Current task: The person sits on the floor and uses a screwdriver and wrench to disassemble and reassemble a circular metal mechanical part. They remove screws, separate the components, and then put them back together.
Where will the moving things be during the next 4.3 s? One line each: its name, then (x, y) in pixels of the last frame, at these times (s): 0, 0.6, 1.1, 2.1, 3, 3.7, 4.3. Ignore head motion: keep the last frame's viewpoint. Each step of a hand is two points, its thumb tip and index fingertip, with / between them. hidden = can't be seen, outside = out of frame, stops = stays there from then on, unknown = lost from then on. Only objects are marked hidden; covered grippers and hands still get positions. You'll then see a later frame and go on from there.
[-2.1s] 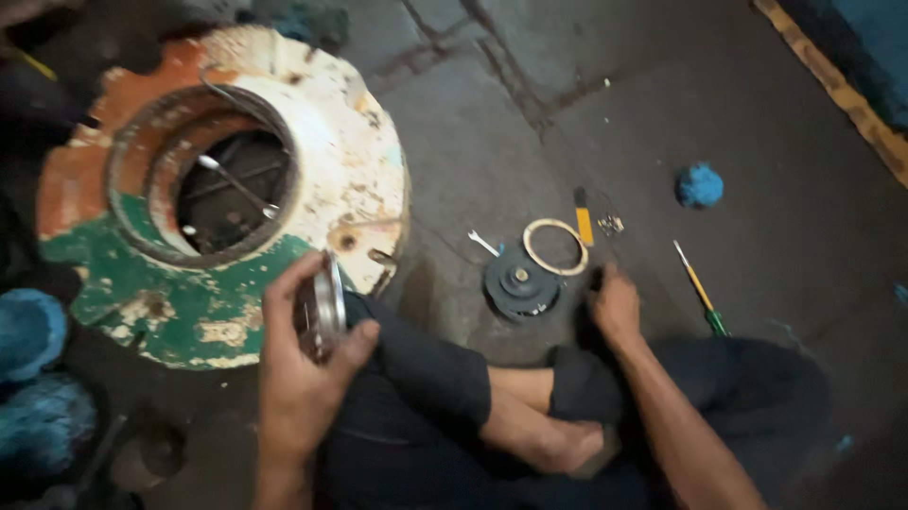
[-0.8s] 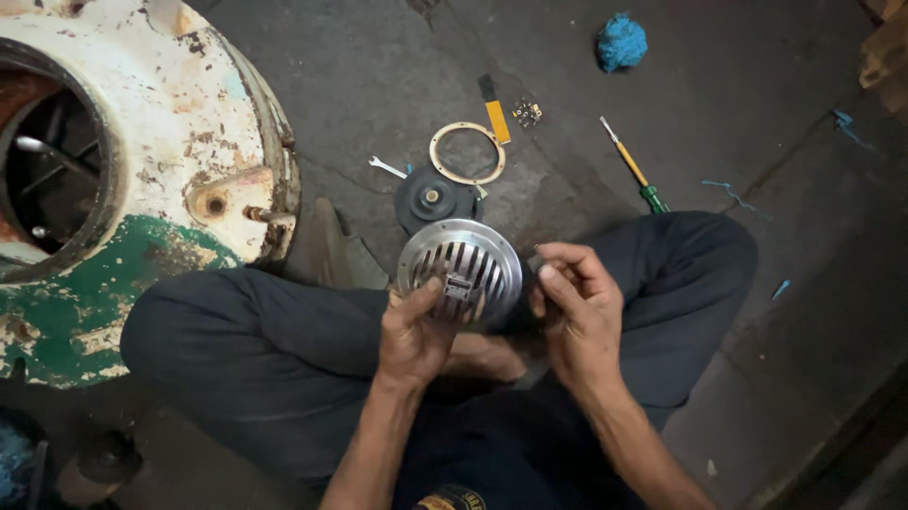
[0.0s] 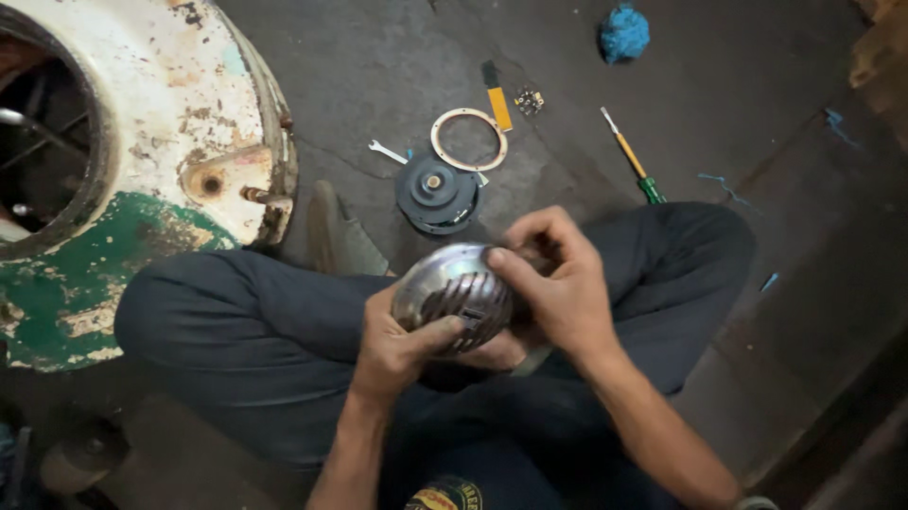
round chrome slotted grille cover: (453, 297) (467, 312) (471, 314) (472, 299) (476, 295) (457, 265) (435, 254)
small dark piece of sandpaper: (541, 264) (509, 283) (520, 279) (500, 272) (513, 258) (533, 228) (489, 218)
left hand: (460, 326)/(462, 279) (478, 358)/(486, 294) (476, 354)/(488, 306) (481, 344)/(487, 303) (481, 324)/(484, 290) (459, 288)/(467, 238) (431, 266)/(440, 219)
right hand: (489, 259)/(506, 242) (479, 302)/(492, 248) (482, 295)/(503, 248) (472, 297)/(496, 249) (473, 279)/(501, 240) (501, 233)/(509, 221) (497, 232)/(495, 209)

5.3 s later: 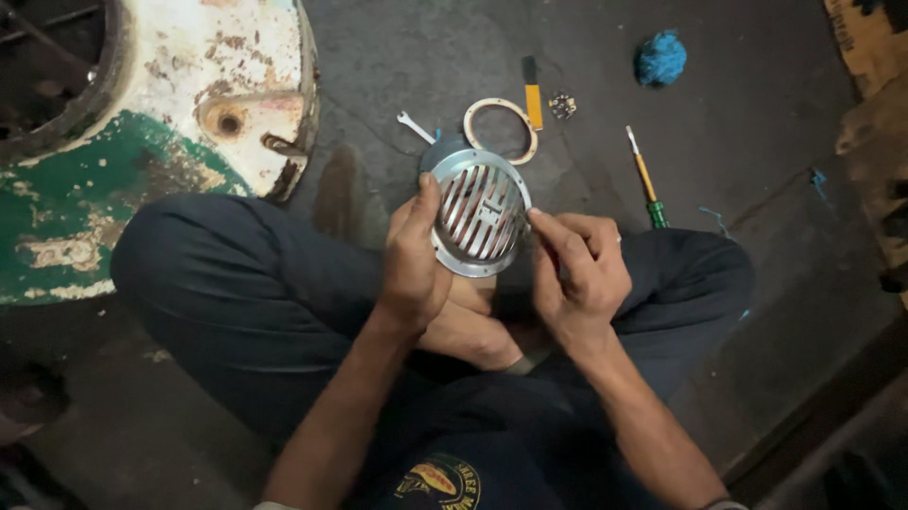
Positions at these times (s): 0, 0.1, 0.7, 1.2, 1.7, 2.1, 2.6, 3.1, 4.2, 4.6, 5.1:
round chrome slotted grille cover: (478, 213) (476, 206) (469, 201) (475, 204) (478, 206) (484, 210) (494, 214) (512, 238) (546, 146) (564, 152) (556, 145)
small dark piece of sandpaper: (532, 227) (533, 230) hidden hidden hidden hidden hidden hidden (631, 268) (624, 254) hidden
left hand: (421, 177)/(471, 174) (416, 174)/(466, 169) (409, 186)/(459, 167) (411, 191)/(460, 170) (414, 194)/(463, 173) (416, 195)/(467, 176) (424, 199)/(477, 185) (449, 194)/(486, 190) (426, 136)/(578, 15) (488, 182)/(595, 48) (564, 176)/(593, 91)
right hand: (545, 237)/(542, 213) (544, 243)/(541, 218) (524, 273)/(513, 237) (538, 272)/(526, 235) (546, 275)/(532, 239) (553, 269)/(541, 231) (570, 263)/(559, 225) (566, 234)/(571, 199) (609, 261)/(622, 228) (607, 253)/(624, 222) (561, 208)/(554, 180)

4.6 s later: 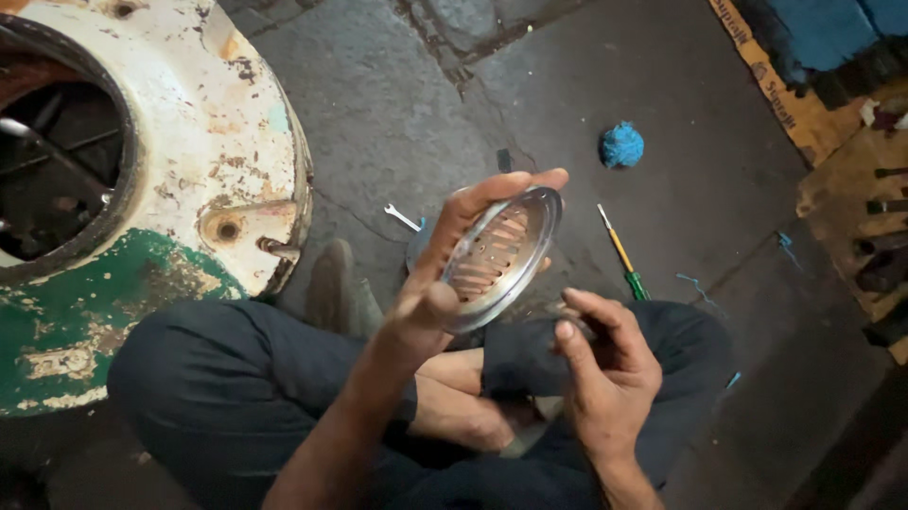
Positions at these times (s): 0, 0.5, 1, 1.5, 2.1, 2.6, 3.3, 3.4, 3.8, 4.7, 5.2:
round chrome slotted grille cover: (499, 259) (499, 248) (493, 249) (499, 236) (496, 235) (475, 244) (470, 251) (467, 251) (480, 255) (480, 261) (478, 270)
small dark piece of sandpaper: (576, 327) hidden hidden hidden hidden (484, 308) (493, 303) (483, 307) hidden hidden hidden
left hand: (441, 290)/(517, 180) (506, 273)/(524, 204) (509, 276)/(526, 204) (505, 261)/(517, 202) (498, 250)/(511, 199) (437, 202)/(477, 180) (461, 271)/(484, 186) (459, 273)/(485, 188) (467, 260)/(498, 198) (476, 246)/(503, 203) (474, 245)/(501, 207)
right hand: (562, 327)/(572, 299) (518, 291)/(507, 269) (506, 299)/(496, 282) (505, 295)/(491, 269) (502, 299)/(481, 271) (497, 286)/(487, 273) (514, 297)/(491, 281) (505, 309)/(482, 290) (497, 307)/(483, 290) (527, 312)/(486, 292) (531, 313)/(494, 289)

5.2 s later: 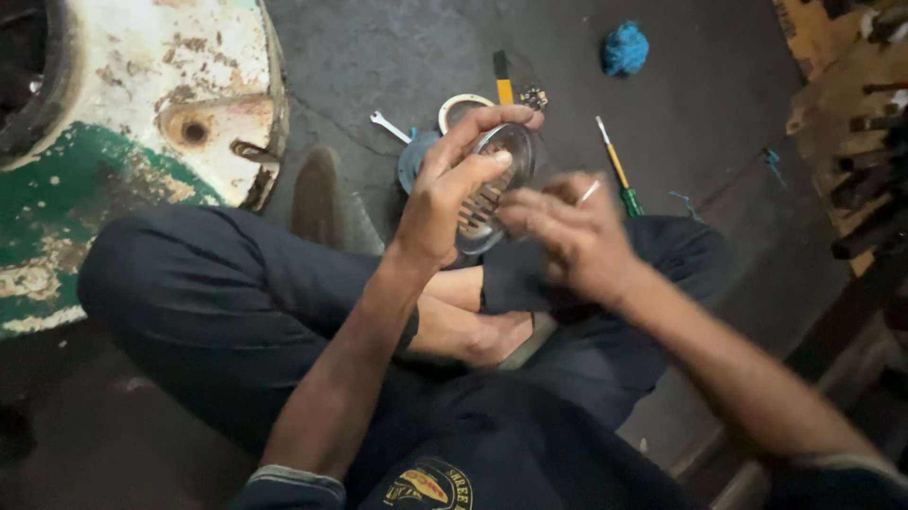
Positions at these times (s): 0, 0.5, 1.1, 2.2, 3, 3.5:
round chrome slotted grille cover: (492, 188) (486, 192) (485, 194) (486, 199) (508, 210) (500, 203)
left hand: (491, 158)/(524, 114) (490, 165)/(519, 125) (485, 164)/(513, 124) (483, 169)/(515, 130) (501, 181)/(533, 143) (495, 188)/(524, 140)
right hand: (539, 242)/(504, 213) (538, 232)/(498, 201) (533, 268)/(484, 226) (559, 225)/(510, 199) (584, 238)/(528, 212) (558, 273)/(514, 224)

